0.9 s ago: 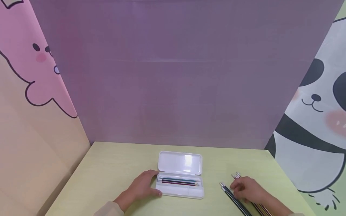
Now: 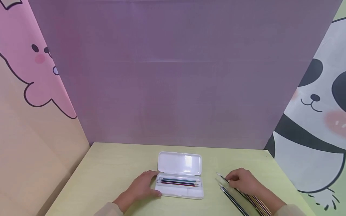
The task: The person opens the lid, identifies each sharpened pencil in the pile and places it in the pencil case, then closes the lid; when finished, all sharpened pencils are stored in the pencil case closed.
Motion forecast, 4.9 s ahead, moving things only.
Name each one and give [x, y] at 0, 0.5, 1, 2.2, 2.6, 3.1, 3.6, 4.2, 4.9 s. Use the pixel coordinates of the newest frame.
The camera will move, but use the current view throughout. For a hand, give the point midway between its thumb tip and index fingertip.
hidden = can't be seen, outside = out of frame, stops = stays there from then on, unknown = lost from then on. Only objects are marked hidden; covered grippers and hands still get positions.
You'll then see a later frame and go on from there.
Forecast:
dark sharpened pencil: [236, 190] [211, 176] [185, 176] [177, 181] stops
right hand: [231, 179] [207, 168] [184, 171] [179, 178] [188, 174] [211, 174] [229, 186] [234, 191] [232, 188]

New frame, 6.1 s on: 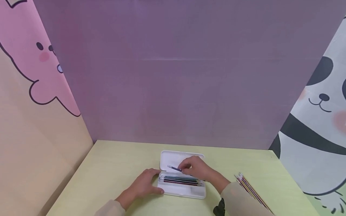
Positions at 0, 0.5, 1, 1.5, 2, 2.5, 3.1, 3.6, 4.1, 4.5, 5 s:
dark blue sharpened pencil: [187, 173] [181, 180] stops
black sharpened pencil with white markings: [236, 203] [236, 203] [236, 203] [236, 203] [236, 203] [236, 203] [236, 203] [236, 203] [237, 203] [237, 200] [230, 191]
right hand: [187, 168] [181, 176] [181, 177] [183, 178] [187, 175] [213, 173] [234, 188] [237, 194] [237, 196] [236, 194] [225, 183]

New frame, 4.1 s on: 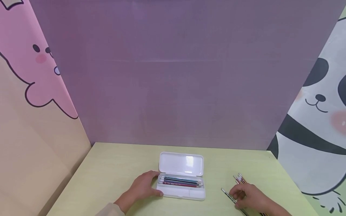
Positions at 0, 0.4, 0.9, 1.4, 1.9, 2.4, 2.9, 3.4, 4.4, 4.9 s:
black sharpened pencil with white markings: [237, 204] [237, 201] [230, 192] [200, 178] [182, 179] [179, 181] stops
right hand: [237, 197] [236, 195] [225, 184] [198, 171] [180, 173] [177, 177] [179, 177] [197, 171] [209, 178] [209, 178]

